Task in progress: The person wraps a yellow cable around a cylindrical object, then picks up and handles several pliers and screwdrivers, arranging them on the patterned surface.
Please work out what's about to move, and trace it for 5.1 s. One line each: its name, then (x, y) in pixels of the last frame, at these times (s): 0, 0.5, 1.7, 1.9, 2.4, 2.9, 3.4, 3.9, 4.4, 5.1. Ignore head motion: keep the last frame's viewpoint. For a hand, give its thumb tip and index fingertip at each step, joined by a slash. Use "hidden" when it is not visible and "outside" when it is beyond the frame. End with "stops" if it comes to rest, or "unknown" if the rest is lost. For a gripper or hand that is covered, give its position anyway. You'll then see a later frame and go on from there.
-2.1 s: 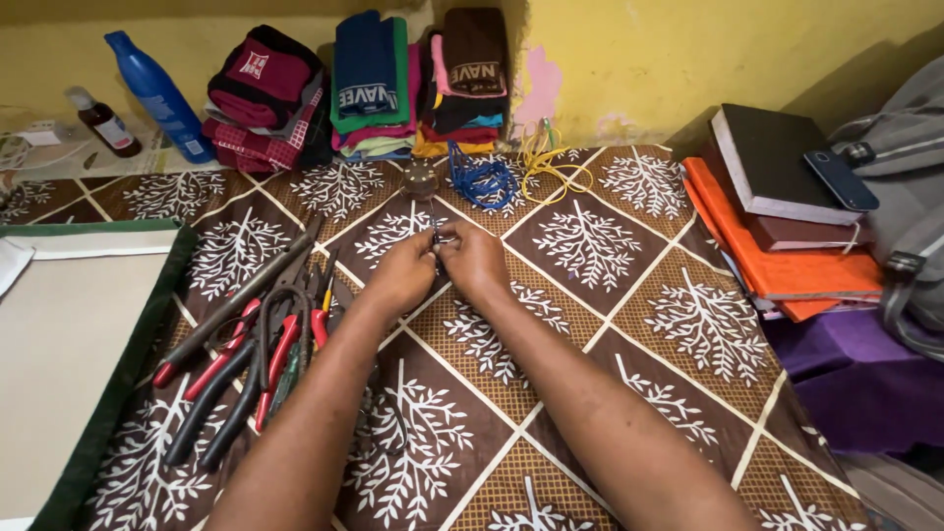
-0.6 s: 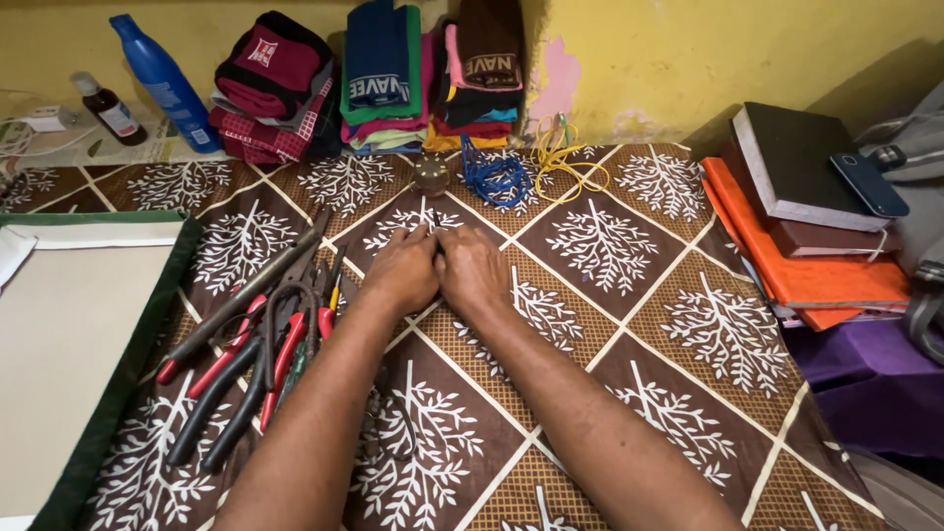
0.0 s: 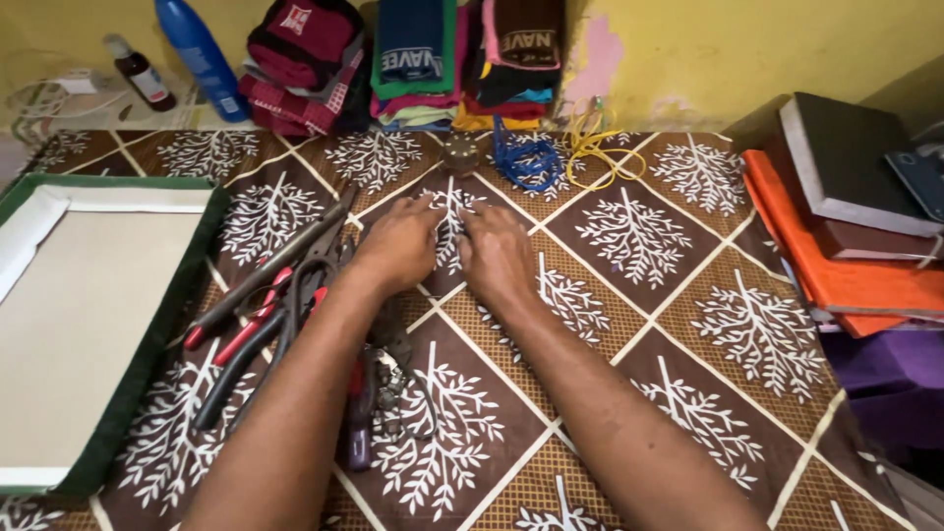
small metal nails: hidden hidden hidden (372, 277) (386, 265) (385, 261) (385, 259) (380, 252) (426, 220) (501, 213)
left hand: (430, 233)/(444, 208) (362, 267)/(374, 249) (354, 291)/(359, 285) (356, 281)/(364, 273) (379, 263)/(380, 250) (379, 258)/(377, 246) (380, 256)/(379, 244) (370, 242)/(366, 233) (418, 214)/(409, 191) (484, 252)/(491, 217)
right hand: (461, 238)/(461, 209) (413, 278)/(406, 265) (394, 287)/(399, 281) (400, 290)/(397, 278) (393, 270)/(387, 261) (392, 264)/(388, 261) (393, 259)/(387, 255) (389, 261)/(387, 253) (435, 234)/(433, 228) (506, 207)/(506, 203)

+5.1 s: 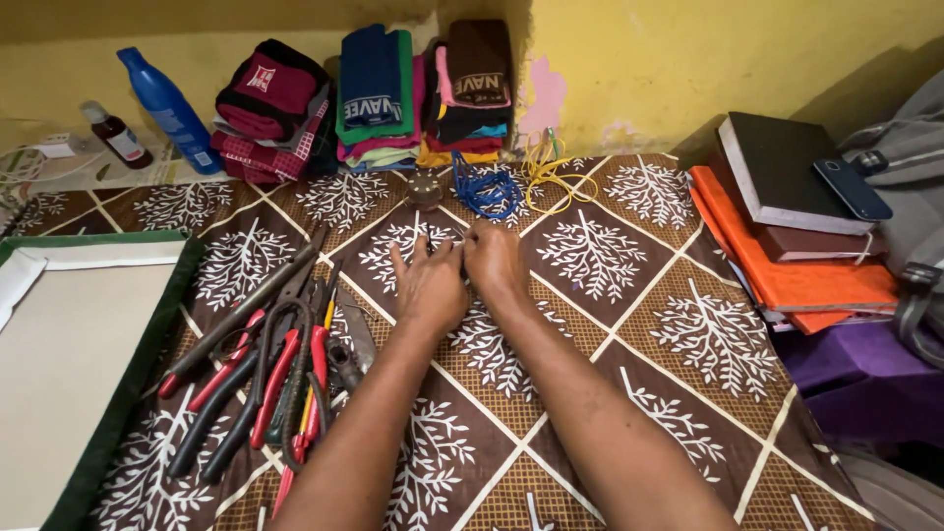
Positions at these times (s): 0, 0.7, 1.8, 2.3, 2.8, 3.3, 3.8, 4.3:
steel scissors: (363, 347) (363, 347) (363, 347) (363, 347) (363, 347) (356, 383) (373, 389) (370, 402)
small metal screws: hidden hidden hidden hidden (333, 312) (320, 301) (307, 297) (304, 295)
left hand: (450, 282)/(456, 248) (453, 273)/(459, 242) (333, 309)/(333, 296) (336, 323)/(340, 306) (328, 313)/(330, 310) (318, 302)/(314, 300) (296, 296)/(300, 293) (291, 294)/(296, 292)
right hand: (468, 238)/(469, 233) (468, 241)/(465, 235) (360, 308)/(360, 299) (354, 318)/(363, 307) (341, 315)/(353, 296) (348, 352)/(355, 315) (356, 356)/(368, 318) (362, 401)/(360, 359)

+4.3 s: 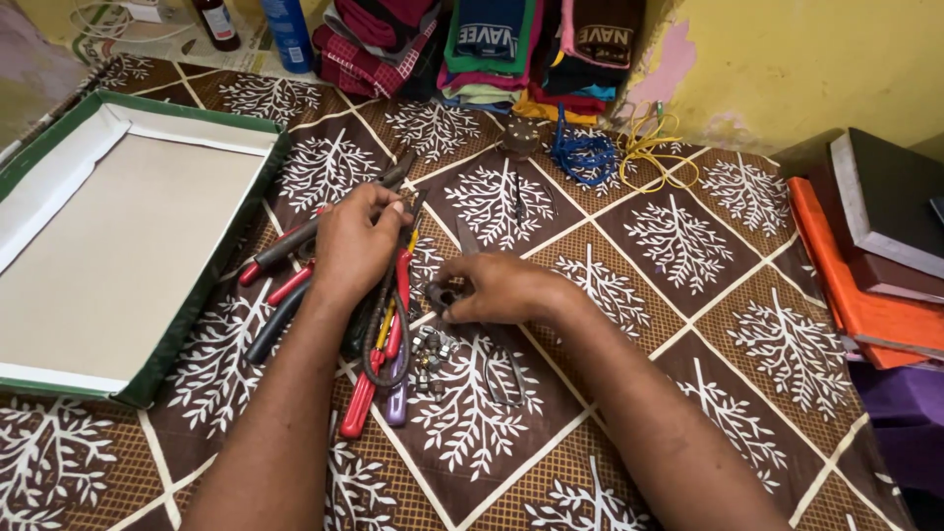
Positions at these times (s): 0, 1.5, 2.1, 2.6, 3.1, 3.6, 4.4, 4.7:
dark cylindrical metal piece: (444, 295) hidden hidden (460, 314) stops
small metal screws: (404, 208) (407, 196) (409, 199) (417, 202) (437, 204) (440, 208) (450, 199) (498, 186)
left hand: (394, 204)/(396, 204) (405, 203)/(408, 203) (408, 206)/(411, 206) (412, 198)/(418, 195) (430, 202)/(435, 206) (435, 207)/(441, 209) (449, 205)/(441, 203) (497, 195)/(493, 186)
right hand: (446, 324)/(442, 284) (419, 299)/(417, 277) (431, 300)/(436, 302) (434, 238)/(431, 236) (445, 209)/(437, 203) (449, 208)/(443, 197) (457, 197)/(450, 196) (502, 179)/(498, 179)

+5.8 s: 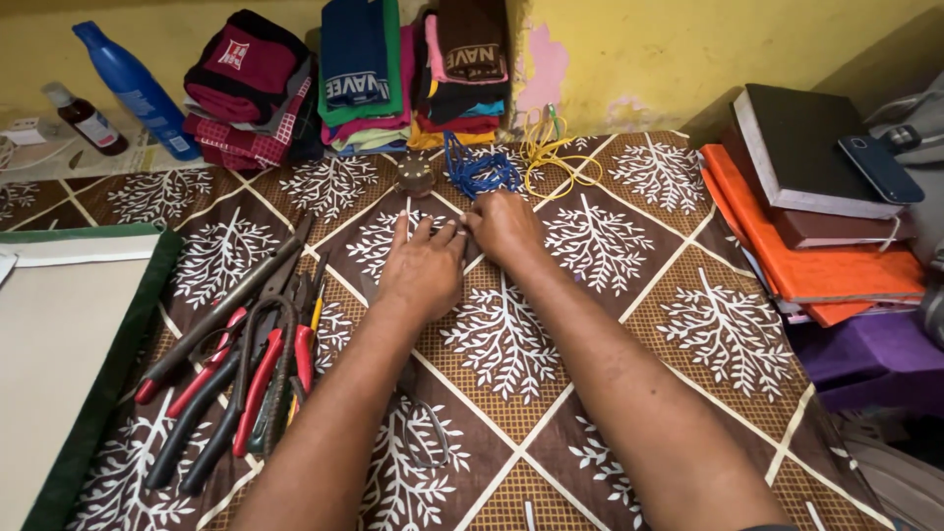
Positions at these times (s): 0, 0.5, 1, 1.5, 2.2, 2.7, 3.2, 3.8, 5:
dark iron snips with loop handles: (268, 347) (268, 347) (268, 347) (268, 347) (238, 384) (230, 386) (224, 371) stops
small metal screws: hidden hidden hidden hidden hidden hidden (319, 357) (285, 339) (282, 338)
left hand: (450, 261)/(460, 231) (451, 261)/(458, 230) (425, 262)/(425, 229) (316, 358)/(316, 321) (275, 391)/(295, 353) (290, 387)/(310, 362) (319, 363)/(319, 344) (278, 344)/(283, 336) (273, 345)/(276, 333)
right hand: (467, 219)/(476, 214) (476, 219)/(475, 210) (475, 200)/(476, 193) (326, 347)/(323, 333) (364, 354)/(348, 363) (344, 401)/(362, 396) (320, 356)/(326, 352) (388, 439)/(375, 441) (337, 461)/(343, 431)

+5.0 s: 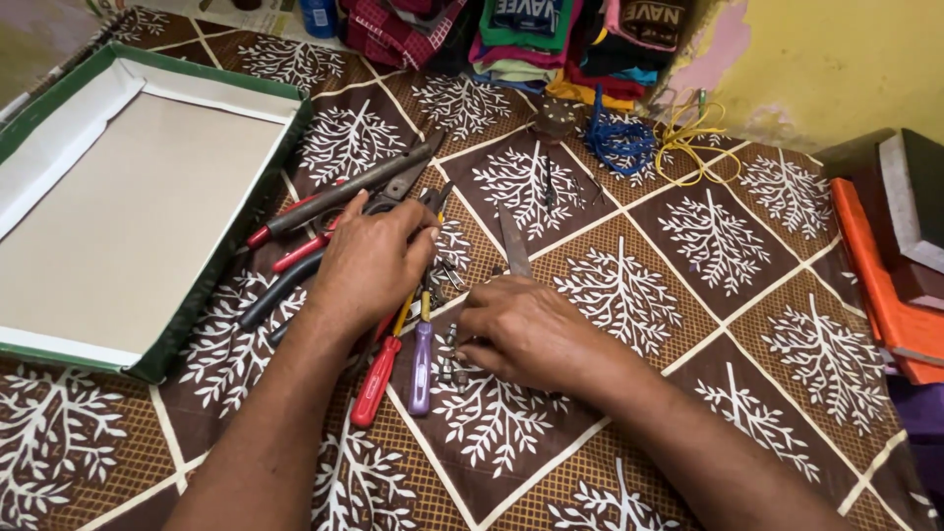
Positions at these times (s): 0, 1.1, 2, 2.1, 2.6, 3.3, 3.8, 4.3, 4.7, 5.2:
red-handled pliers: (408, 246) (408, 246) (363, 263) (364, 256) (357, 283) (363, 280) (371, 271) (377, 247) stops
dark iron snips with loop handles: (361, 295) (356, 298) (306, 267) (299, 268) (284, 252) stops
small metal screws: (437, 230) (404, 205) hidden hidden hidden hidden hidden (485, 219) (543, 222) (555, 213)
left hand: (430, 234)/(429, 225) (394, 201)/(392, 195) (350, 209)/(347, 204) (348, 214)/(347, 213) (402, 231)/(397, 225) (385, 239)/(388, 234) (386, 226)/(382, 219) (475, 230)/(472, 226) (538, 223)/(539, 225) (554, 214)/(548, 214)
right hand: (465, 360)/(471, 335) (445, 271)/(434, 252) (366, 241)/(362, 232) (396, 239)/(389, 230) (441, 253)/(428, 244) (444, 232)/(444, 227) (424, 206)/(432, 204) (506, 205)/(496, 195) (550, 222)/(540, 202) (564, 215)/(562, 202)

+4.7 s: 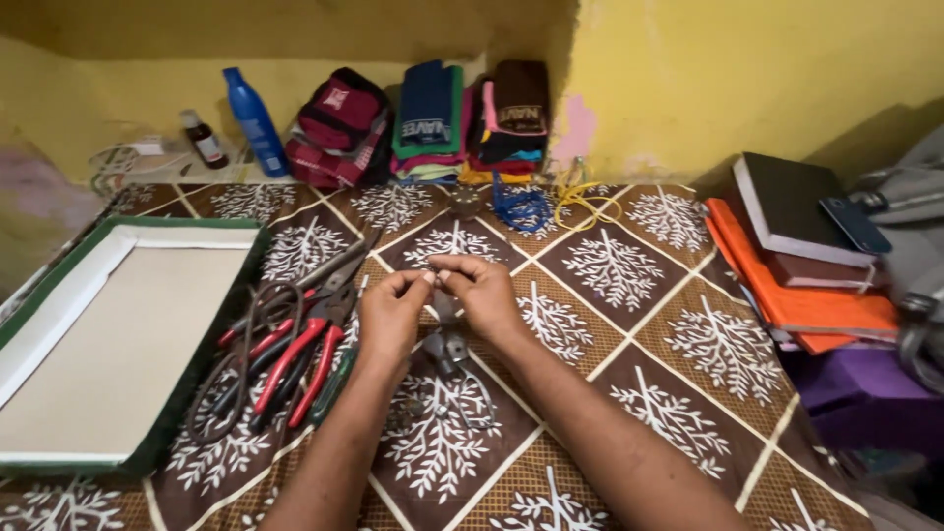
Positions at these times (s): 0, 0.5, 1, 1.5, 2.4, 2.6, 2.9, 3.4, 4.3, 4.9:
red-handled screwdriver with yellow shaft: (327, 413) (327, 413) (327, 413) (327, 413) (327, 413) (327, 413) (327, 413) (327, 413) (327, 413) (348, 430)
green-handled screwdriver: (338, 376) (338, 376) (338, 376) (338, 376) (338, 376) (338, 376) (338, 376) (338, 376) (338, 376) (347, 398)
red-handled pliers: (319, 332) (319, 332) (319, 332) (319, 332) (319, 332) (319, 332) (319, 332) (319, 332) (308, 322) (277, 363)
dark iron snips with loop handles: (248, 354) (248, 354) (248, 354) (248, 354) (248, 354) (248, 354) (248, 354) (248, 354) (209, 373) (185, 385)
black-handled pliers: (265, 366) (265, 366) (265, 366) (265, 366) (265, 366) (265, 366) (265, 366) (265, 366) (229, 374) (244, 384)
long metal rod with red tip: (298, 289) (298, 289) (298, 289) (298, 289) (298, 289) (298, 289) (298, 289) (298, 289) (272, 283) (265, 267)
red-handled shears: (273, 336) (273, 336) (273, 336) (273, 336) (273, 336) (273, 336) (273, 336) (273, 336) (236, 348) (225, 324)
small metal screws: (435, 274) (446, 264) (452, 263) (477, 244) (518, 224) (521, 226) (525, 228) hidden hidden hidden
left hand: (429, 277)/(434, 277) (443, 265)/(442, 266) (449, 265)/(445, 263) (476, 243)/(476, 243) (508, 252)/(512, 238) (518, 254)/(513, 242) (524, 253)/(516, 237) (527, 255)/(517, 232) (321, 313)/(326, 285) (262, 311)/(274, 299)
right hand: (441, 273)/(430, 258) (453, 264)/(451, 253) (457, 267)/(453, 254) (479, 249)/(478, 237) (530, 228)/(523, 222) (529, 225)/(525, 219) (537, 229)/(529, 221) (532, 227)/(525, 220) (355, 316)/(337, 306) (366, 309)/(361, 315)

